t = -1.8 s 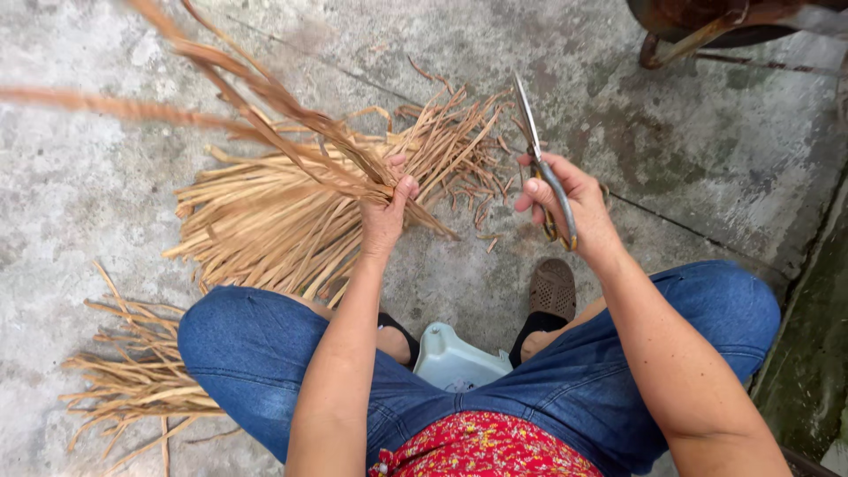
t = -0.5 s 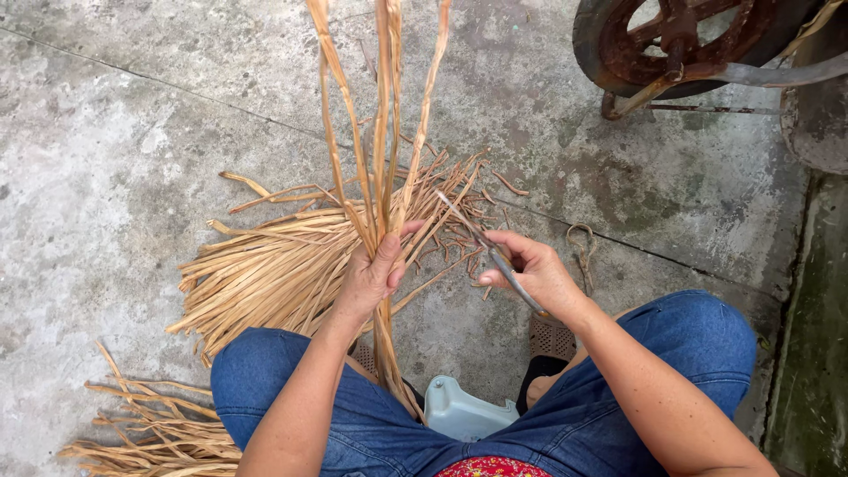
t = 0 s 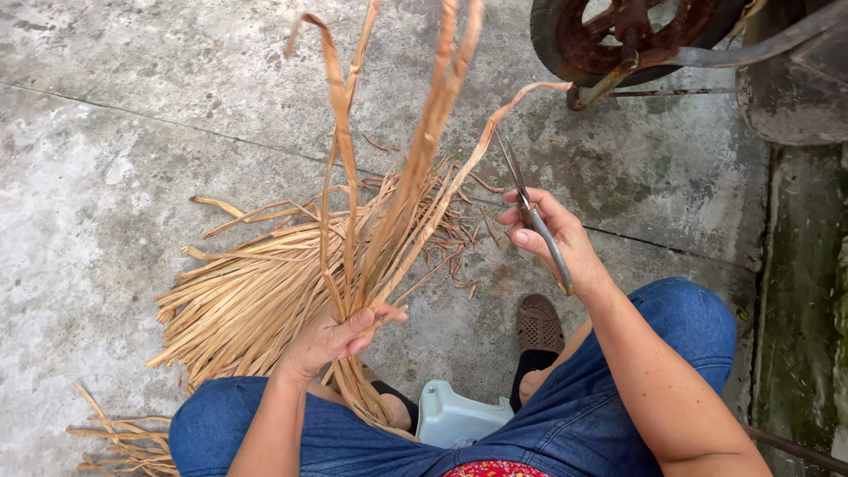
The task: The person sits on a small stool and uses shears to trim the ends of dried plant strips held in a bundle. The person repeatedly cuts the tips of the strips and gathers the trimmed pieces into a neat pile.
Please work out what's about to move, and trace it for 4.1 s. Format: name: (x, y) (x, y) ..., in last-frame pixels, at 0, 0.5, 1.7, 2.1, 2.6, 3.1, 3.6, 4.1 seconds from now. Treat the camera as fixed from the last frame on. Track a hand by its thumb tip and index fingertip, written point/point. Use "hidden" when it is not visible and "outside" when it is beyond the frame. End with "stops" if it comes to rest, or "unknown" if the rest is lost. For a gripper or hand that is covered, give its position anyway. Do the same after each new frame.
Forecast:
metal shears: (529, 209) (541, 199) (555, 206) (545, 215) (549, 223) (558, 234) (575, 203) (586, 195)
bundle of dried plant strips: (371, 258) (377, 251) (386, 270) (389, 279) (392, 291) stops
left hand: (373, 309)/(400, 319) (372, 297)/(403, 313) (378, 314)/(367, 341) (381, 320)/(379, 338) (390, 322)/(382, 328) (391, 325)/(383, 324) (391, 327)/(382, 331) (385, 334)/(389, 342)
right hand: (514, 235)/(511, 198) (519, 225)/(523, 195) (530, 232)/(533, 193) (526, 248)/(527, 205) (527, 257)/(539, 206) (530, 257)/(534, 217) (555, 222)/(549, 190) (567, 221)/(561, 198)

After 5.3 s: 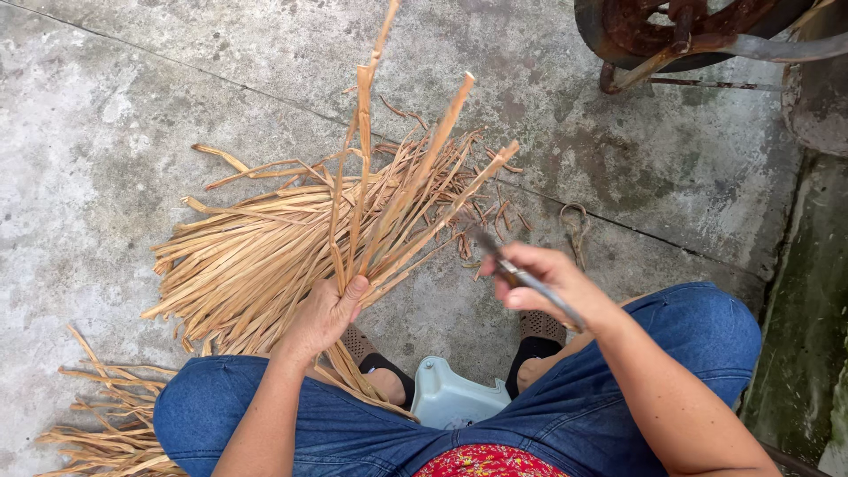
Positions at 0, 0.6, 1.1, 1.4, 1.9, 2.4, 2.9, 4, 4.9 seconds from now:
metal shears: (514, 272) (479, 273) (482, 254) (535, 212) (488, 227) (499, 223) (717, 125) (689, 136) (704, 111)
bundle of dried plant strips: (367, 258) (396, 263) (404, 255) (381, 242) (367, 214) (460, 169) (641, 129) (236, 431) hidden
left hand: (359, 278)/(348, 321) (400, 289)/(384, 296) (404, 279)/(392, 299) (385, 267)/(409, 260) (403, 219)/(417, 229) (480, 182)/(461, 148) (588, 249)/(582, 219) (324, 406)/(287, 451) (345, 270)/(312, 255)
right hand: (506, 302)/(489, 274) (471, 302)/(459, 282) (471, 285)/(468, 259) (517, 223)/(509, 209) (467, 262)/(469, 222) (464, 244)/(473, 195) (675, 98)/(665, 93) (681, 97)/(670, 95) (694, 138)/(680, 131)

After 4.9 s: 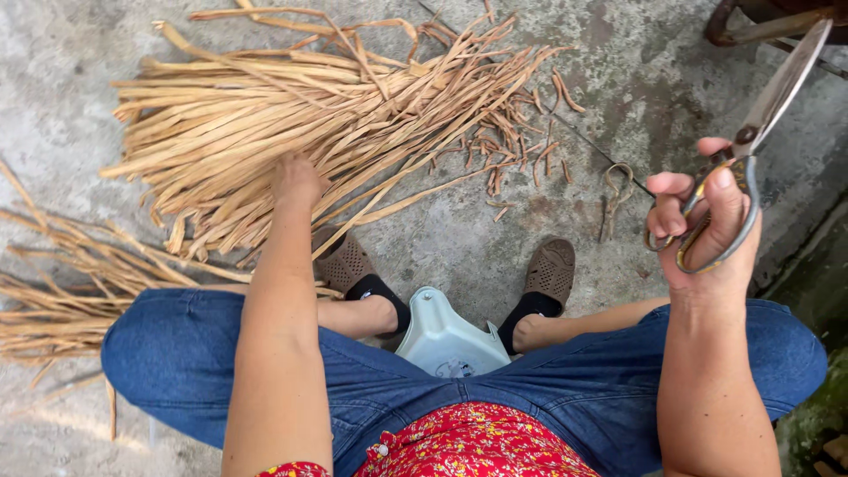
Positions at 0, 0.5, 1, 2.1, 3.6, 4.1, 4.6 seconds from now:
metal shears: (739, 152) (721, 161) (717, 158) (706, 153) (562, 164) (619, 168) (604, 172)
bundle of dried plant strips: hidden (352, 170) (385, 138) (317, 79) (436, 31) (492, 92) (490, 108)
left hand: (332, 181)/(299, 155) (339, 189)/(331, 175) (364, 168)/(351, 165) (416, 126)/(418, 125) (453, 47)/(477, 47) (493, 122)/(505, 125) (490, 130)/(502, 139)
right hand: (721, 176)/(709, 161) (710, 178)/(694, 161) (705, 175)/(690, 151) (691, 158)/(683, 138) (529, 183)/(553, 133) (577, 179)/(621, 126) (567, 187)/(594, 145)

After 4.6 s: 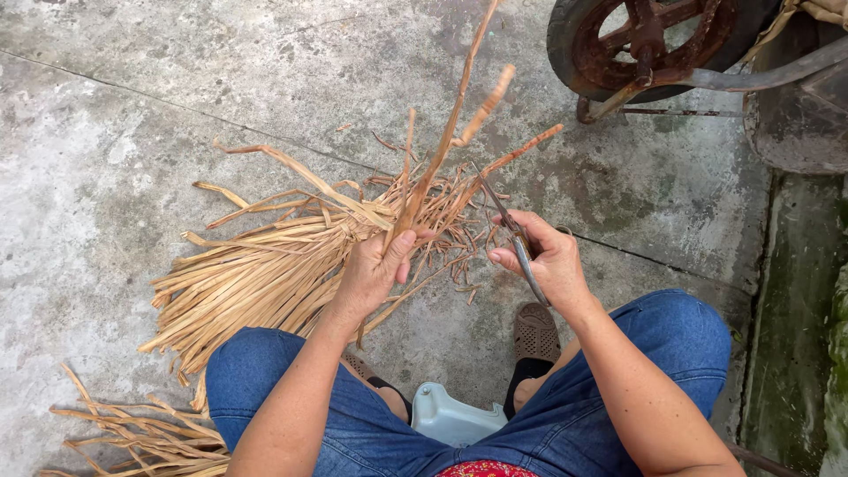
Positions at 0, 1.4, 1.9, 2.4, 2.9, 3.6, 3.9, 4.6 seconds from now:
metal shears: (514, 236) (490, 269) (476, 269) (519, 241) (537, 227) (544, 221) (585, 219) (480, 266)
bundle of dried plant strips: (408, 219) (379, 223) (395, 228) (407, 245) (403, 250) (386, 265) (382, 262) (378, 273)
left hand: (409, 233)/(429, 236) (406, 234)/(412, 231) (404, 233)/(425, 244) (417, 257)/(427, 273) (407, 264)/(397, 283) (407, 276)/(405, 232) (398, 269)/(397, 229) (412, 274)/(423, 234)
right hand: (490, 256)/(499, 220) (471, 293)/(481, 254) (462, 300)/(468, 268) (494, 260)/(499, 225) (508, 247)/(516, 219) (517, 239)/(524, 220) (554, 255)/(546, 223) (466, 294)/(476, 261)

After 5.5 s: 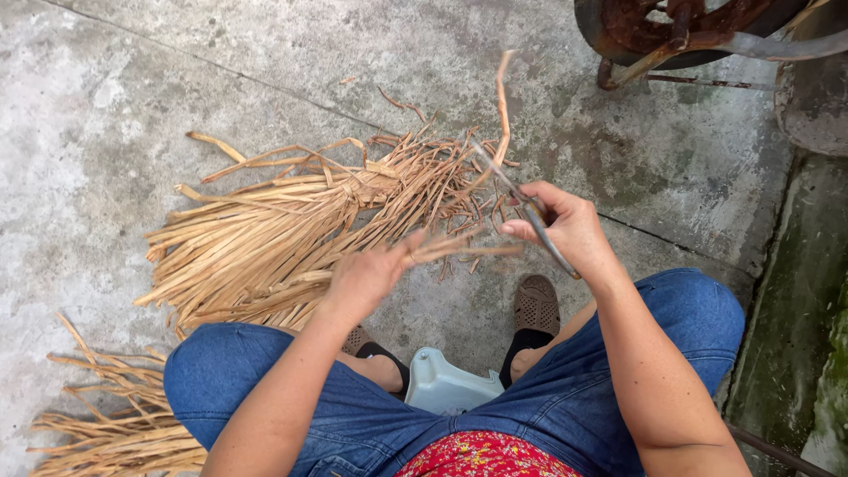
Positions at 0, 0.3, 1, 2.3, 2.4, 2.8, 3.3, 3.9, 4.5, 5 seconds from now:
metal shears: (526, 207) (544, 187) (446, 253) (507, 195) (515, 192) (539, 177) (547, 177) (572, 177) (578, 188) (570, 183)
bundle of dried plant strips: (371, 261) (367, 210) (399, 200) (349, 210) (274, 200) (2, 404) (182, 443) hidden hidden hidden
bundle of dried plant strips: hidden hidden hidden hidden hidden hidden hidden (327, 286) (347, 270) (367, 225)
left hand: (413, 265)/(423, 234) (392, 219)/(383, 182) (399, 175)/(426, 179) (329, 214)/(379, 214) (259, 217)/(300, 190) outside (201, 420)/(198, 428) (297, 264)/(290, 248) (368, 316)/(344, 282) (348, 264)/(344, 258)
right hand: (501, 231)/(513, 205) (518, 203)/(524, 185) (414, 274)/(421, 235) (493, 206)/(486, 185) (499, 200)/(490, 184) (535, 180)/(518, 173) (547, 182)/(532, 177) (576, 198)/(558, 184) (578, 204)/(559, 193) (567, 199)/(551, 184)

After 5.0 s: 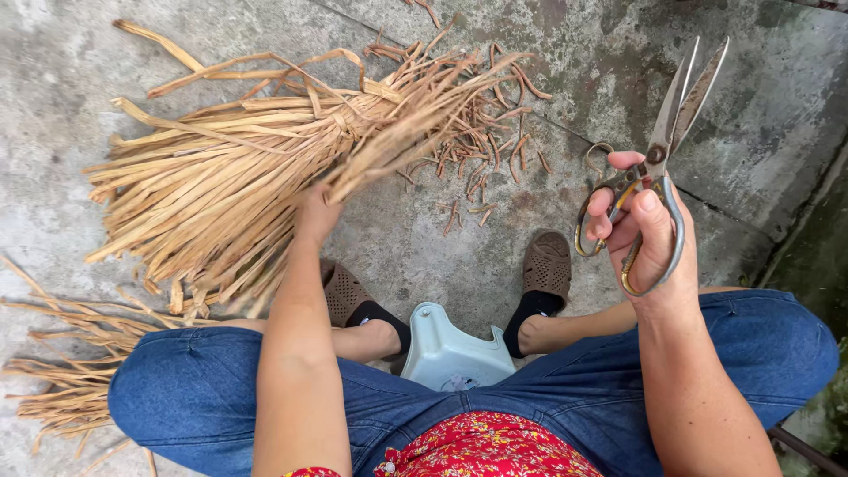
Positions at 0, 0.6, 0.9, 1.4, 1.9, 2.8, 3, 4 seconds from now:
metal shears: (652, 170) (641, 174) (636, 172) (538, 204) (467, 237) (513, 221) (578, 183) (473, 228)
bundle of dried plant strips: (364, 162) (243, 158) (274, 149) (329, 191) (347, 183) (292, 181) (283, 179) (374, 174)
left hand: (342, 206)/(337, 198) (292, 166)/(244, 105) (351, 191)/(339, 179) (338, 161)/(335, 155) (370, 152)/(357, 140) (304, 143)/(294, 97) (309, 159)/(306, 123) (411, 177)/(387, 145)
right hand: (648, 196)/(619, 161) (644, 188)/(610, 156) (635, 183)/(606, 153) (507, 235)/(513, 193) (455, 272)/(462, 222) (493, 263)/(490, 233) (547, 214)/(549, 185) (458, 255)/(468, 216)

